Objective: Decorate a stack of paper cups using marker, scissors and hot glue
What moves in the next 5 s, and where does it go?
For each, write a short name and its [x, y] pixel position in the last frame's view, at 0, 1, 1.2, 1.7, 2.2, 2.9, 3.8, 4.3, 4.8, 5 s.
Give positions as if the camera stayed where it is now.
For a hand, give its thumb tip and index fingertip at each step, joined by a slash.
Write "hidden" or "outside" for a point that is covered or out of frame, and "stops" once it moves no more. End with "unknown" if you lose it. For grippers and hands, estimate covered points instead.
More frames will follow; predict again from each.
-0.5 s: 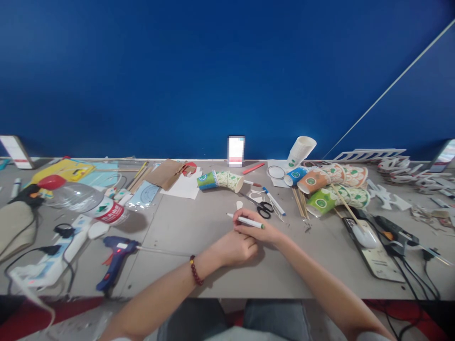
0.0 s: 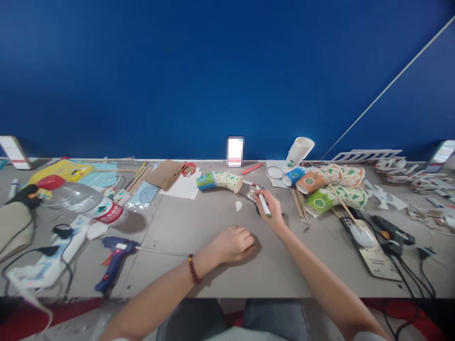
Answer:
white marker with green end: [264, 204] [255, 205] [254, 203] [256, 203] [253, 205] [254, 206] [255, 208] [254, 205] stops
black-handled scissors: [255, 201] hidden hidden [265, 199] stops
left hand: [255, 248]/[249, 245] [234, 224]/[235, 216] [233, 224]/[235, 216] [236, 224]/[236, 218] stops
right hand: [257, 198]/[254, 196] [249, 200]/[243, 199] [248, 201]/[243, 199] [248, 200]/[249, 201] [248, 205]/[247, 207] [248, 207]/[248, 209] [249, 208]/[250, 211] [249, 205]/[249, 206] stops

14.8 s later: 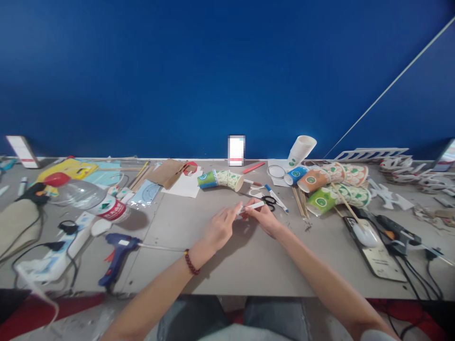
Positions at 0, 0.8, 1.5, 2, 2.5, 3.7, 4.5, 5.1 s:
white marker with green end: [254, 206] [275, 185] [268, 192] [266, 193] [267, 197] hidden hidden hidden
small white paper cutout: [240, 207] [240, 207] [240, 207] [240, 207] [240, 207] [240, 207] [237, 208] [231, 199]
blue hot glue gun: [121, 249] [121, 249] [124, 253] [172, 225] [205, 205] [263, 206] stops
left hand: [231, 217]/[241, 204] [167, 237]/[163, 234] [121, 278]/[110, 276] [168, 256]/[160, 251] [202, 233]/[195, 231] [237, 221]/[238, 224] [238, 213]/[239, 208] [236, 200]/[231, 197]
right hand: [246, 208]/[247, 209] [272, 189]/[271, 187] [267, 193]/[266, 187] [265, 193]/[265, 189] [236, 223]/[231, 218] [254, 217]/[249, 213] [256, 216]/[253, 213] [255, 213]/[254, 217]

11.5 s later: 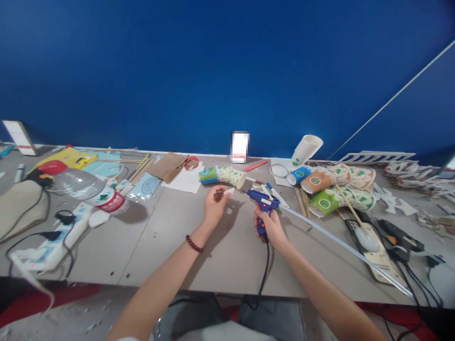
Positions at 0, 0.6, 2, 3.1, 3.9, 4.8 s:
small white paper cutout: [230, 191] [213, 182] [219, 183] [266, 174] [255, 176] [247, 176]
blue hot glue gun: [264, 205] [251, 214] [242, 224] stops
left hand: [231, 193]/[225, 190] [215, 182]/[209, 179] [223, 185]/[217, 187] [237, 187]/[240, 173] [230, 181]/[234, 164] [236, 187]/[239, 168]
right hand: [256, 210]/[255, 215] [242, 219]/[247, 227] [242, 215]/[247, 219] [264, 170]/[265, 172] [258, 174]/[255, 172] [251, 177]/[246, 176]

